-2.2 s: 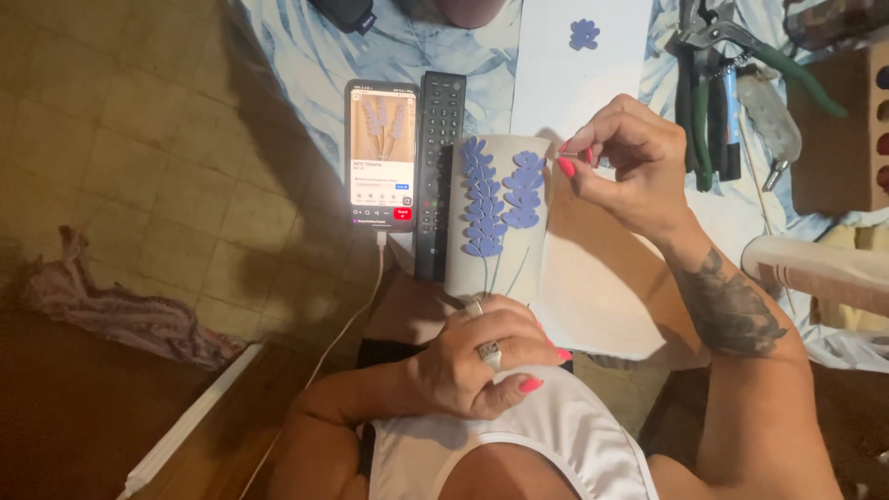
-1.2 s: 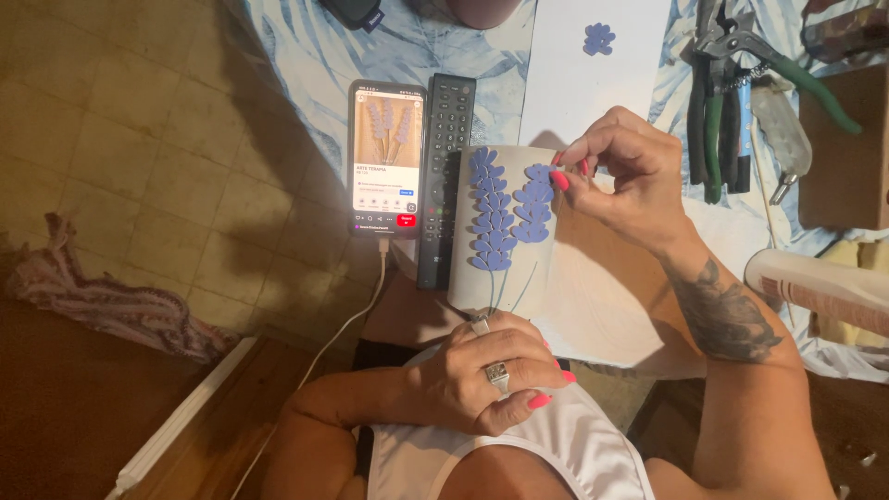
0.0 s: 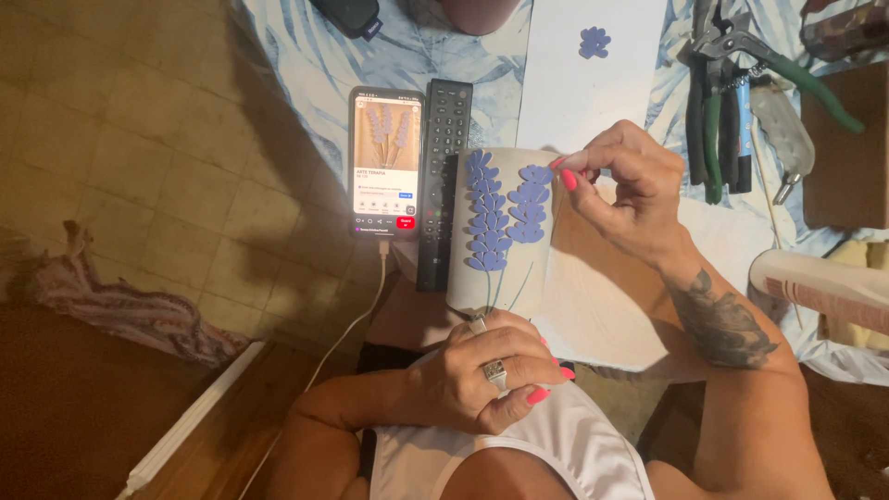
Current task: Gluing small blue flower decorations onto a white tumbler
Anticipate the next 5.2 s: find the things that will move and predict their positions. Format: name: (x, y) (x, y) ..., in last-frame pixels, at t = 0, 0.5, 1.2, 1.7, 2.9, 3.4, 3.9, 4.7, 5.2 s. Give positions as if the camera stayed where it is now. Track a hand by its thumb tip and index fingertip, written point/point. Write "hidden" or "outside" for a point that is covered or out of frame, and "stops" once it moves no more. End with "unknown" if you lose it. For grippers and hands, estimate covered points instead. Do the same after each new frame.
left hand: (535, 393)/(566, 372) (539, 394)/(568, 371) (536, 391)/(567, 374) (538, 389)/(566, 375) (541, 417)/(574, 392) (539, 423)/(568, 400) (533, 427)/(566, 401) (556, 486)/(586, 451) (624, 486)/(642, 480)
right hand: (565, 167)/(566, 164) (572, 169)/(570, 167) (573, 173)/(563, 172) (587, 195)/(583, 161) (597, 23)/(600, 33) (597, 42)/(600, 31) (604, 35)/(600, 36) (659, 143)/(670, 136) (629, 324)/(637, 310)

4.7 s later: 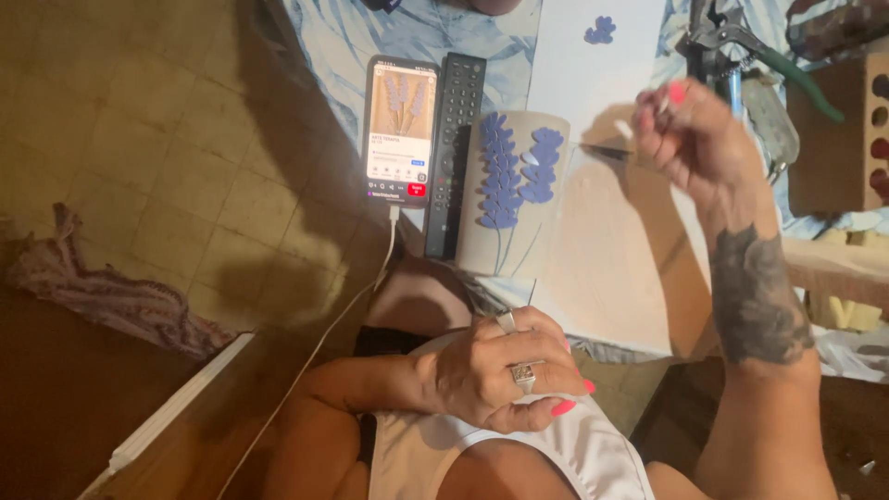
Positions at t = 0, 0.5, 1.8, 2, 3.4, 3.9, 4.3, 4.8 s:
small blue petal piece: (663, 106) hidden (672, 322) (672, 324) (662, 354) hidden hidden hidden
left hand: (563, 406)/(591, 382) (624, 424)/(641, 418) (676, 331)/(690, 325) (674, 332)/(685, 324) (665, 361)/(672, 352) (577, 368)/(589, 359) (553, 356)/(568, 343) (561, 364)/(576, 346)
right hand: (658, 111)/(668, 104) (625, 294)/(632, 281) (693, 313)/(710, 301) (718, 319)/(717, 304) (667, 347)/(636, 350) (599, 305)/(608, 302) (556, 220)/(577, 235) (644, 332)/(656, 332)

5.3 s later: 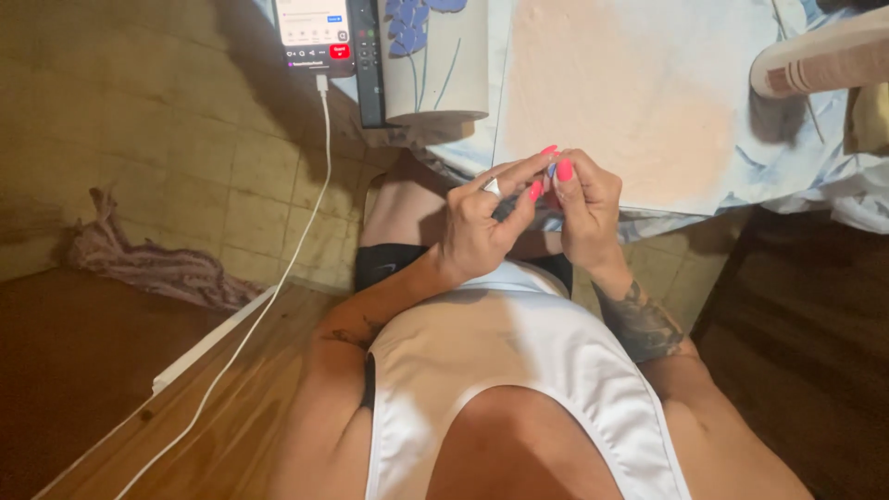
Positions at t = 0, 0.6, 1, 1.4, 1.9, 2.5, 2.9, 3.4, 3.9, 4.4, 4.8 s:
small blue petal piece: (551, 171) hidden hidden hidden hidden (578, 105) (574, 104) (574, 122) (550, 131) (532, 137) hidden
left hand: (536, 189)/(552, 155) (526, 201)/(535, 178) (520, 207)/(528, 183) (559, 217)/(571, 169) (569, 126)/(574, 121) (567, 119)/(585, 86) (558, 120)/(577, 83) (569, 136)/(584, 102) (553, 193)/(562, 148) (511, 212)/(518, 197) (503, 207)/(518, 193)
right hand: (562, 167)/(543, 193) (539, 147)/(555, 155) (548, 159)/(563, 156) (586, 181)/(578, 193) (580, 136)/(559, 157) (596, 102)/(564, 134) (593, 105)/(555, 133) (586, 110)/(554, 147) (566, 153)/(557, 177) (531, 122)/(544, 154) (490, 105)/(516, 122)

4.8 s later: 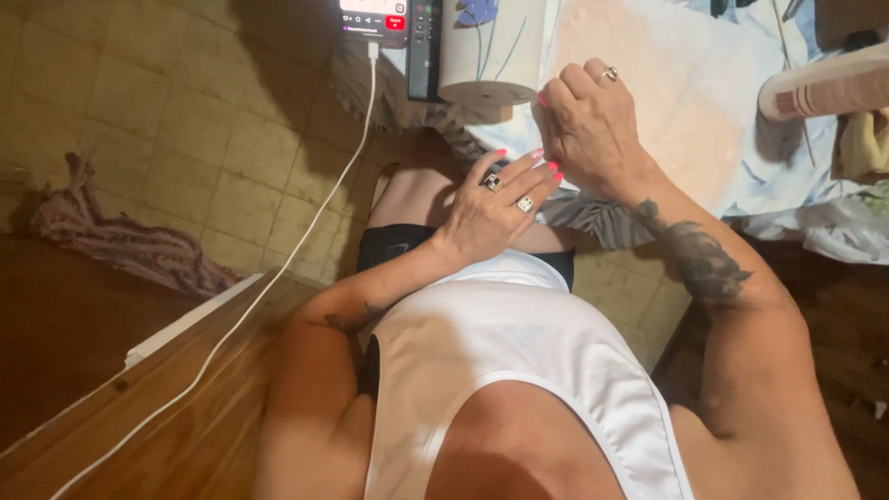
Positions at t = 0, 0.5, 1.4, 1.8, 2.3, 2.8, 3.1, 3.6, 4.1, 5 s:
small blue petal piece: hidden hidden (595, 176) (603, 173) (612, 168) (622, 163) (623, 168) (647, 163) (656, 173) (670, 149)
white glue bottle: (832, 83) (832, 83) (832, 83) (832, 83) (832, 83) (832, 83) (832, 83) (832, 83) (832, 83) (861, 125)
left hand: (539, 192)/(556, 179) (533, 195)/(558, 180) (580, 193)/(602, 163) (554, 201)/(583, 181) (561, 195)/(580, 181) (590, 180)/(611, 163) (609, 182)/(615, 173) (639, 187)/(652, 167) (654, 183)/(652, 179) (661, 174)/(672, 145)
right hand: (539, 94)/(561, 113) (561, 145)/(578, 148) (604, 167)/(591, 189) (559, 110)/(586, 124) (674, 163)/(676, 147) (634, 155)/(622, 183) (634, 157)/(624, 188) (660, 160)/(652, 165) (679, 180)/(666, 163) (853, 108)/outside

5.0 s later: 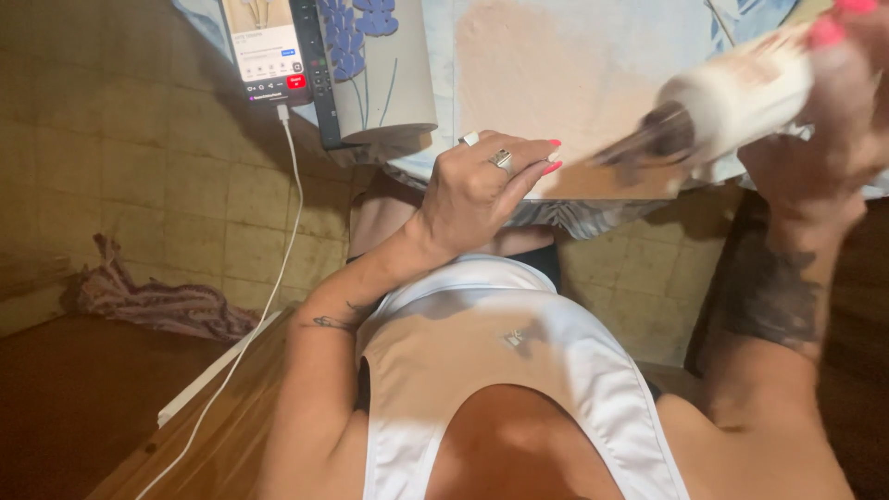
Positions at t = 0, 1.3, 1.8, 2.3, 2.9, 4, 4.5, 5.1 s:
small blue petal piece: (554, 157) (539, 170) (541, 175) (549, 187) (536, 197) hidden hidden outside
white glue bottle: (750, 92) (795, 129) (801, 134) (840, 57) outside stops
left hand: (554, 182)/(553, 154) (526, 160)/(528, 167) (531, 170)/(534, 169) (543, 192)/(543, 182) (533, 203)/(534, 199) (375, 80)/(385, 67) (367, 82)/(378, 55) (342, 65)/(332, 20)
right hand: (742, 74)/(832, 42) (836, 122)/(837, 108) (824, 132)/(830, 121) (760, 78)/(777, 40) (640, 143)/(658, 123) (373, 17)/(344, 19) (351, 9)/(330, 9) outside

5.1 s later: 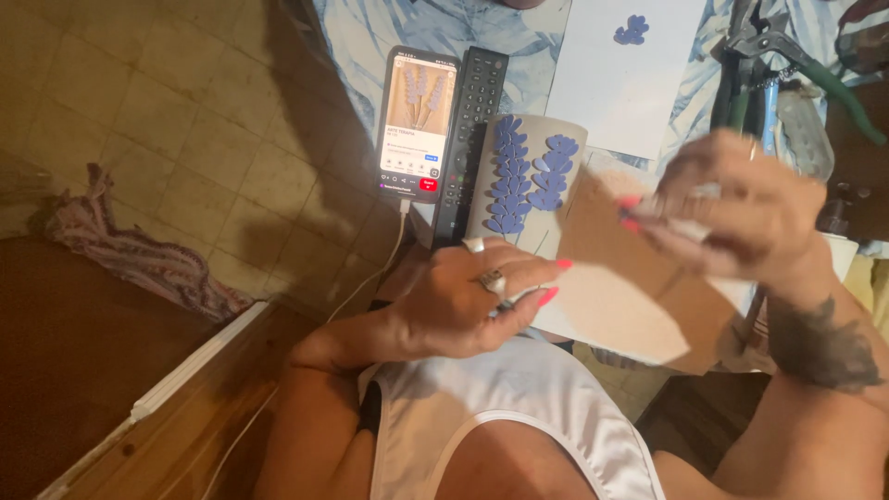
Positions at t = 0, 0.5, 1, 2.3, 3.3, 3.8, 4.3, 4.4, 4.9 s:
small blue petal piece: (626, 214) (575, 132) (568, 122) (589, 107) (558, 120) stops
left hand: (546, 290)/(561, 265) (541, 204)/(525, 140) (556, 208)/(539, 122) (544, 250)/(572, 99) (532, 259)/(538, 111) (531, 258)/(537, 109) (543, 254)/(555, 105) (547, 250)/(556, 104) (558, 245)/(566, 101)
right hand: (642, 223)/(646, 212) (586, 142)/(578, 118) (578, 124)/(572, 108) (597, 110)/(593, 95) (576, 125)/(557, 107) (580, 120)/(560, 103) (574, 127)/(575, 113) stops

